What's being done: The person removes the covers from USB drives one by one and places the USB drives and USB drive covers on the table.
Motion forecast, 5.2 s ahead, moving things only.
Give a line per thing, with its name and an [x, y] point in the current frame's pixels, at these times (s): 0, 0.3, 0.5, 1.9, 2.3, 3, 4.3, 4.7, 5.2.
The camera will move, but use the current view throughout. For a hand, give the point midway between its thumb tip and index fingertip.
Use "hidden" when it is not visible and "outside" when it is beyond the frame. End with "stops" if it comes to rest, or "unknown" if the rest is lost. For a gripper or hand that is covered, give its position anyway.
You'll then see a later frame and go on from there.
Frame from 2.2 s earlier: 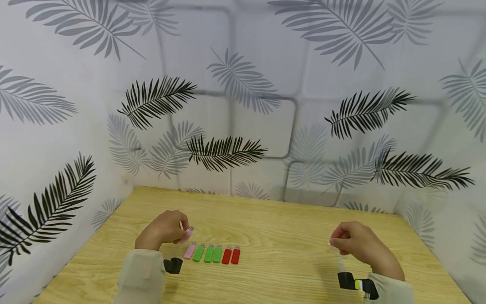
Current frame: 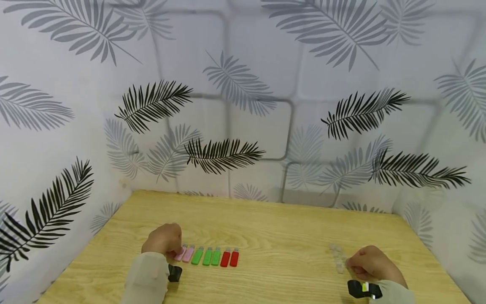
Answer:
purple USB drive: hidden [172, 228] [171, 231] [175, 228] [179, 220] [209, 221] [246, 247] stops
clear USB cover: hidden [174, 224] [174, 225] [179, 224] [183, 215] [216, 216] [257, 247] [260, 248] hidden
left hand: [184, 242] [180, 232] [175, 227] [180, 228] [184, 221] [210, 221] [243, 244] [247, 247] [252, 244]
right hand: [344, 255] [344, 254] [345, 253] [341, 245] [335, 235] [304, 229] [257, 241] [260, 245] [261, 245]

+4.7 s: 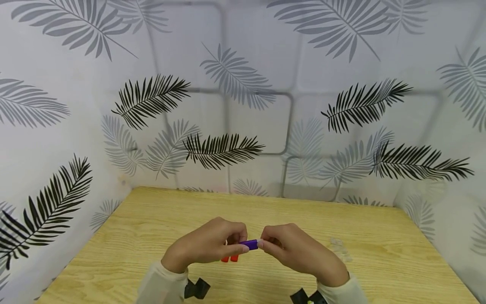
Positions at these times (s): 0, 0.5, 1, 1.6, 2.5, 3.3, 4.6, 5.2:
purple USB drive: [250, 245] [250, 242] [252, 246] [252, 241] [249, 247] [249, 251] [244, 240] [228, 224]
clear USB cover: [260, 243] hidden hidden hidden hidden hidden [257, 237] [274, 224]
left hand: [247, 242] [252, 239] [252, 245] [253, 242] [250, 246] [248, 247] [244, 240] [229, 224]
right hand: [260, 240] [261, 241] [262, 242] [264, 237] [260, 244] [259, 244] [257, 233] [272, 222]

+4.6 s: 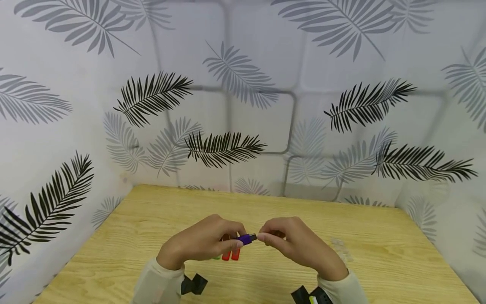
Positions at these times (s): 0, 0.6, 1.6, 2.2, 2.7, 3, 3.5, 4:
purple USB drive: [246, 239] [230, 222] [180, 226] [170, 235] [168, 241] [169, 242] [169, 243] [173, 246]
clear USB cover: [259, 236] [276, 224] [331, 231] [348, 246] [351, 262] stops
left hand: [246, 239] [230, 223] [188, 220] [177, 229] [174, 233] [175, 234] [176, 236] [178, 237]
right hand: [259, 233] [274, 222] [323, 224] [341, 237] [350, 251] [349, 253] stops

